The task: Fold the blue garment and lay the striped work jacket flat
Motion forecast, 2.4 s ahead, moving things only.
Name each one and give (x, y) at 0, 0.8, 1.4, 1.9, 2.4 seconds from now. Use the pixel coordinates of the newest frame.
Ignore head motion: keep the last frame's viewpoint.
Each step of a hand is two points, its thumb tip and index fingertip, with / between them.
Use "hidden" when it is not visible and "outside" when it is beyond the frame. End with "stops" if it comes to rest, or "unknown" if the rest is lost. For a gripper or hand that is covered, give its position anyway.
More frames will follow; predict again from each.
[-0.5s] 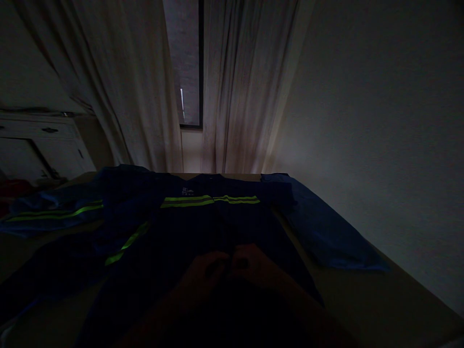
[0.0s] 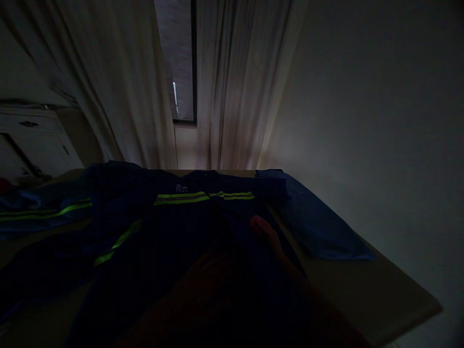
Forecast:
navy work jacket with yellow chest stripes: (208, 238) (208, 238) (208, 240) (209, 251) (213, 264)
left hand: (229, 305)/(240, 268) (222, 300)/(227, 281) (224, 299)/(229, 282) (227, 322)/(232, 302) unknown
right hand: (255, 216)/(256, 230) (224, 263)/(222, 225) (218, 260)/(217, 231) (218, 276)/(213, 251) (215, 256)/(214, 233)

